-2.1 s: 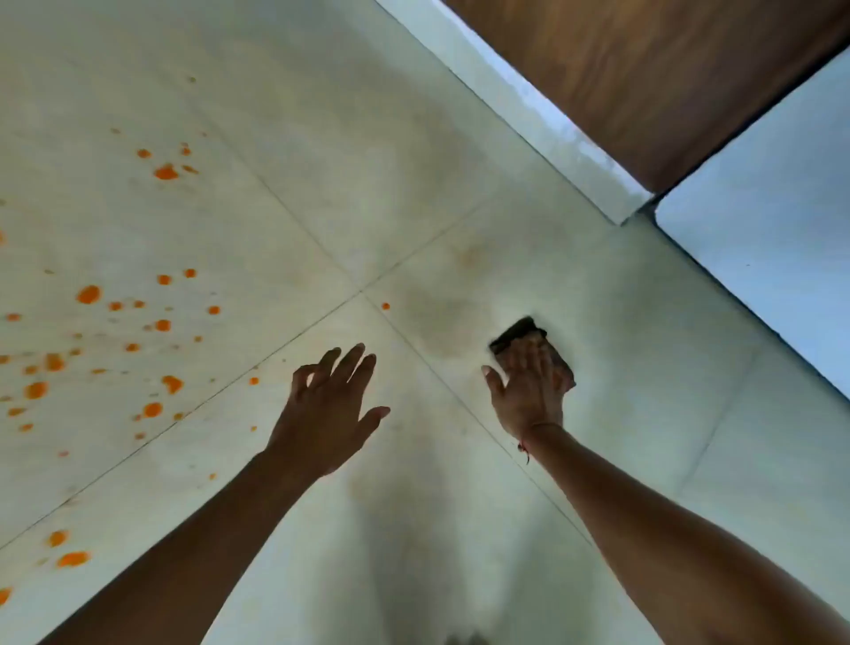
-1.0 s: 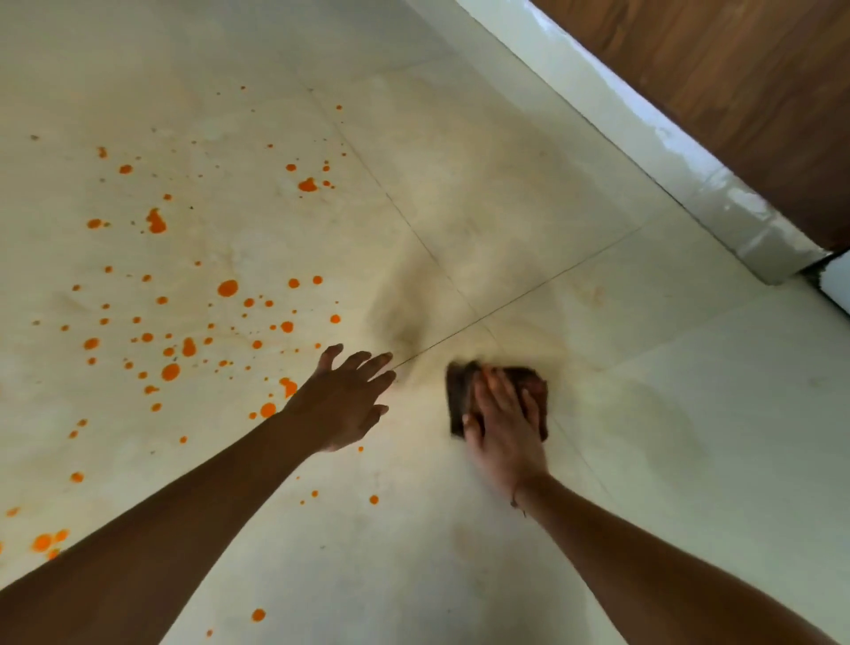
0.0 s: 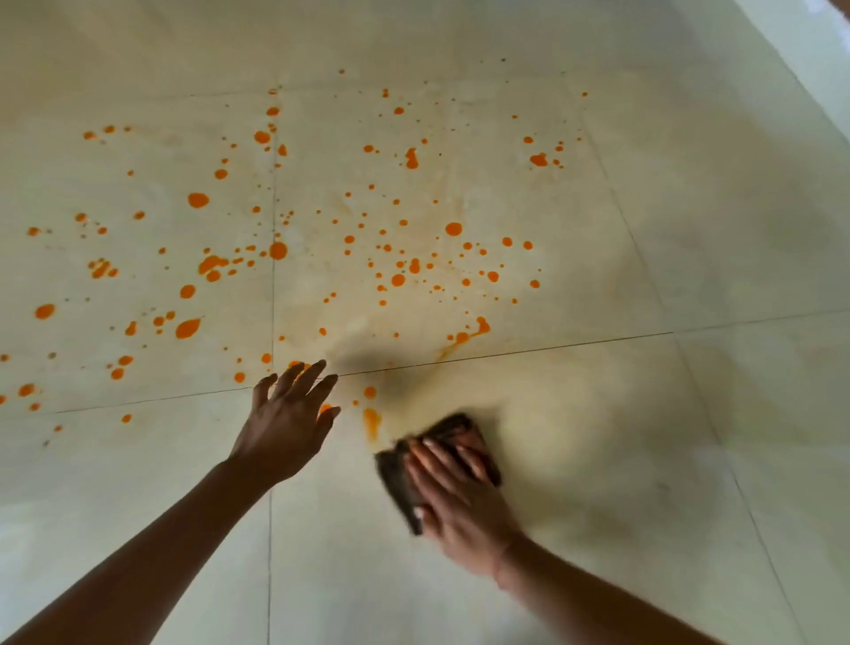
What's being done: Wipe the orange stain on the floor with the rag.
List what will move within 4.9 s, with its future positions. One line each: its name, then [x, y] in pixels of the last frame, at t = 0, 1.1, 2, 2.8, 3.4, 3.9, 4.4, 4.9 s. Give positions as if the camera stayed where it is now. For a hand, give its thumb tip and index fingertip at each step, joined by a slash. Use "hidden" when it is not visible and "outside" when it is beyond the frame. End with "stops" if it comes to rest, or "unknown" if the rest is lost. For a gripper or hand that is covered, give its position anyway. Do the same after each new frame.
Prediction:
dark brown rag: [436, 468] [286, 485] [266, 438] [148, 390] [105, 408] [46, 402] [64, 439] outside
left hand: [333, 411]/[324, 392] [137, 535]/[114, 495] [119, 546]/[105, 512] [70, 491]/[21, 470] [96, 545]/[18, 469] [87, 544]/outside [71, 556]/outside outside
right hand: [423, 508]/[414, 457] [280, 539]/[258, 485] [255, 479]/[239, 430] [127, 437]/[123, 389] [130, 440]/[83, 430] [53, 454]/[16, 430] [96, 473]/[53, 472] outside

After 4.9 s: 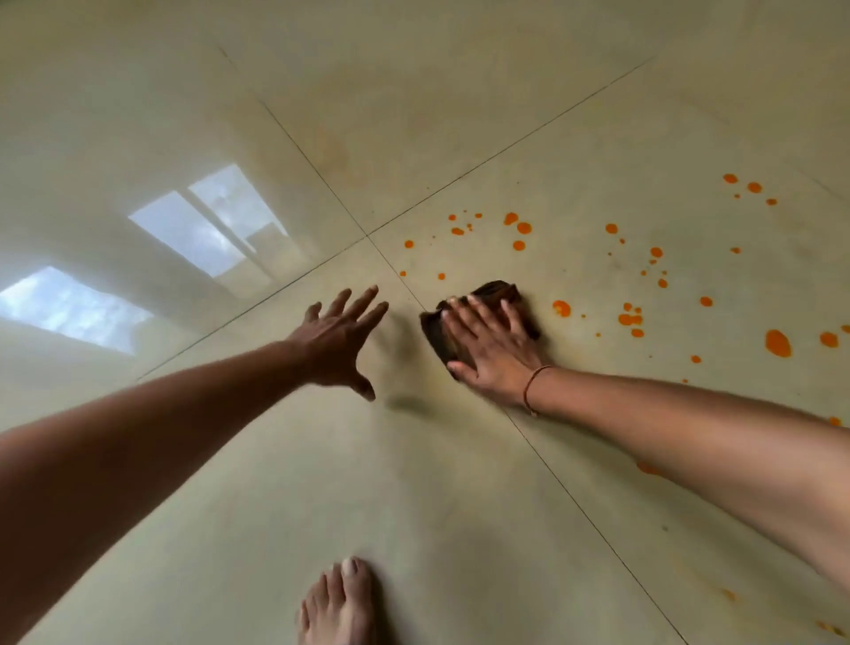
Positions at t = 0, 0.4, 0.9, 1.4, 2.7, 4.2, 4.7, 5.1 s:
dark brown rag: [478, 323] [433, 313] [435, 293] [481, 234] [526, 236] [679, 368] [742, 418] [762, 475]
left hand: [377, 396]/[385, 297] [379, 265]/[369, 227] [352, 221]/[363, 201] [354, 225]/[362, 204] [459, 226]/[456, 198] [591, 257]/[596, 227] [651, 334]/[673, 317] [665, 335]/[671, 318]
right hand: [453, 363]/[449, 313] [403, 345]/[413, 297] [406, 331]/[414, 283] [447, 253]/[466, 219] [491, 259]/[510, 220] [622, 369]/[672, 338] [676, 400]/[738, 389] [692, 449]/[755, 440]

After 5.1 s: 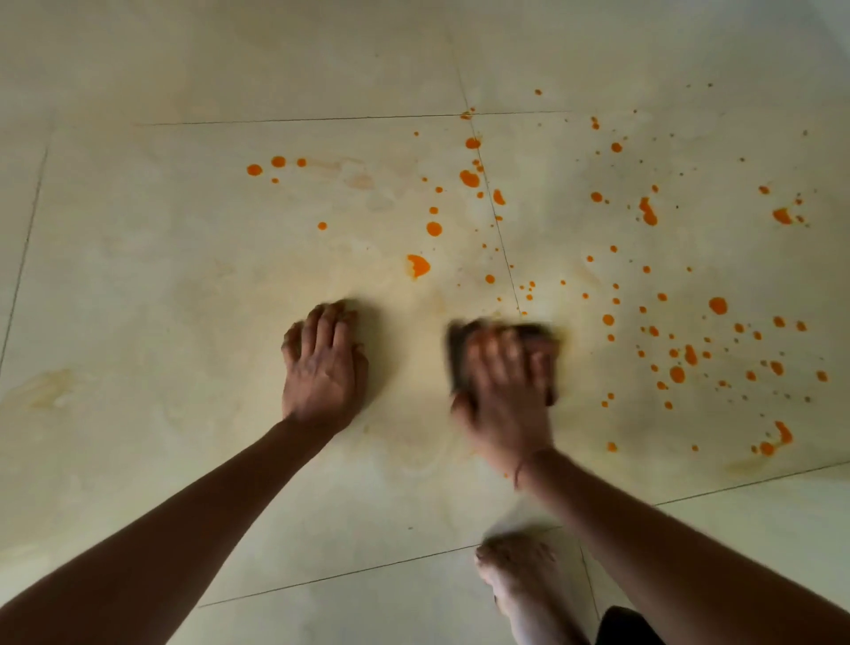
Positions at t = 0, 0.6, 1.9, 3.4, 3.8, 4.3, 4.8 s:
dark brown rag: [502, 362] [524, 340] [445, 281] [312, 213] [424, 189] [493, 167] [462, 188]
left hand: [356, 348]/[346, 322] [356, 350]/[349, 321] [361, 362]/[322, 264] [287, 294]/[210, 208] [365, 255]/[328, 161] [414, 248]/[391, 161] [399, 224]/[372, 136]
right hand: [461, 397]/[477, 341] [481, 369]/[502, 320] [434, 336]/[414, 278] [316, 261]/[282, 225] [405, 226]/[399, 189] [462, 192]/[474, 156] [440, 228]/[436, 182]

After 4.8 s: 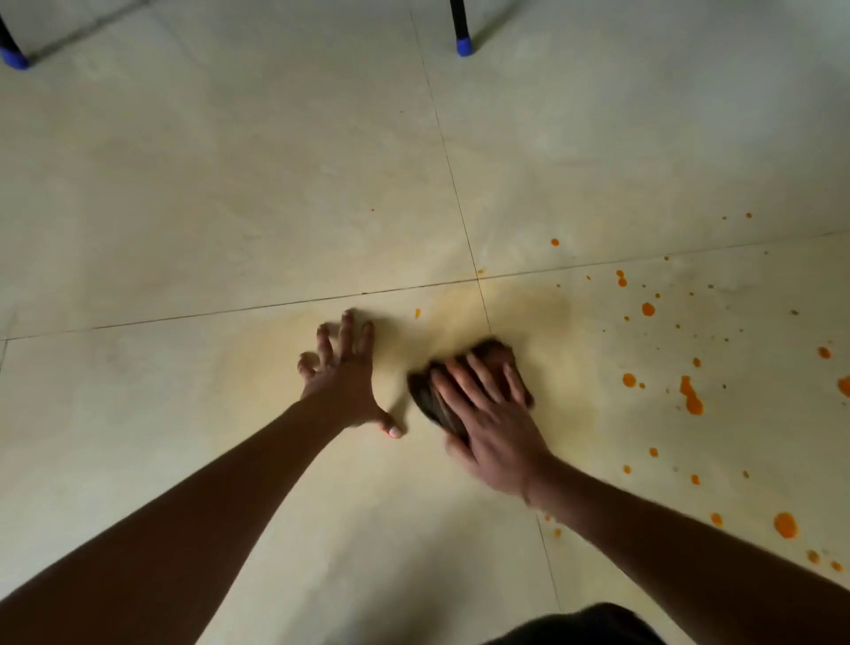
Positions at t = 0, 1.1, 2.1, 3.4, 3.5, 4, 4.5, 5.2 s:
dark brown rag: [470, 386] [587, 503] [714, 554] outside outside outside outside [781, 564]
left hand: [399, 438]/[366, 320] [493, 494]/[515, 383] [590, 555]/[677, 472] outside/[734, 591] outside/[735, 590] outside/[731, 591] [641, 613]/[725, 506] [642, 610]/[722, 498]
right hand: [446, 438]/[440, 376] [550, 552]/[551, 477] [668, 552]/[703, 508] outside outside outside/[804, 642] outside/[849, 633] [732, 569]/[765, 522]

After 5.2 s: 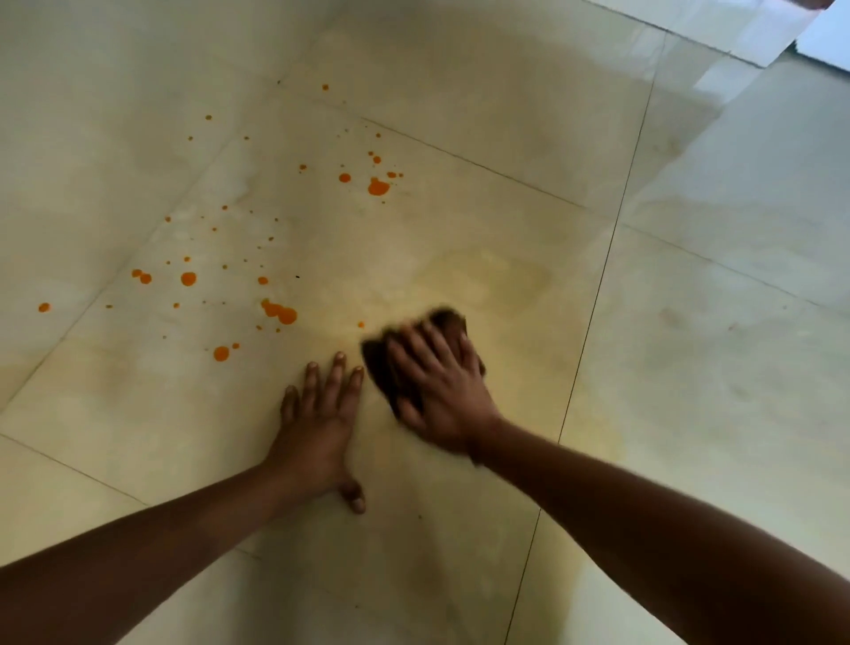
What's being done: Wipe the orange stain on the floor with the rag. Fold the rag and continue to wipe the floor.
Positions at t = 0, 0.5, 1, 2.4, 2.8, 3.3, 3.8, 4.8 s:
dark brown rag: [422, 359] [446, 368] [385, 319] outside hidden hidden hidden hidden
left hand: [369, 505]/[352, 363] [371, 502]/[345, 359] [371, 497]/[321, 365] outside unknown
right hand: [400, 400]/[396, 341] [424, 410]/[416, 352] [352, 350]/[360, 294] [294, 643]/[267, 637] unknown

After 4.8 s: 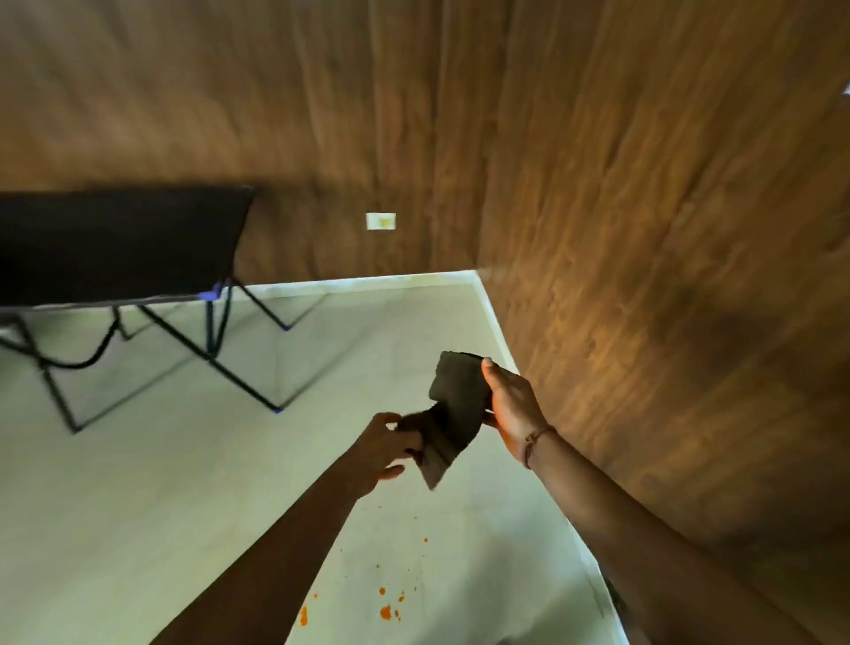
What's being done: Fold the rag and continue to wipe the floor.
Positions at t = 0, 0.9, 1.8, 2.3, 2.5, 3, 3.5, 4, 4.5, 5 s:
dark brown rag: [448, 414] [314, 489] [352, 576] [375, 611] [391, 617] [401, 572] [419, 521] [394, 539] [358, 538] [354, 571]
left hand: [428, 438]/[409, 419] [296, 483]/[241, 468] [352, 598]/[348, 588] outside/[325, 644] outside/[328, 642] [351, 590]/[349, 568] [378, 565]/[372, 551] [353, 584]/[345, 565] [339, 585]/[328, 574] [320, 602]/[301, 596]
right hand: [483, 360]/[466, 366] [328, 474]/[320, 449] [367, 569]/[360, 566] [386, 620]/[368, 622] [401, 632]/[382, 634] [403, 590]/[390, 575] [413, 533]/[412, 515] [388, 556]/[384, 536] [354, 554]/[347, 536] [360, 591]/[345, 577]

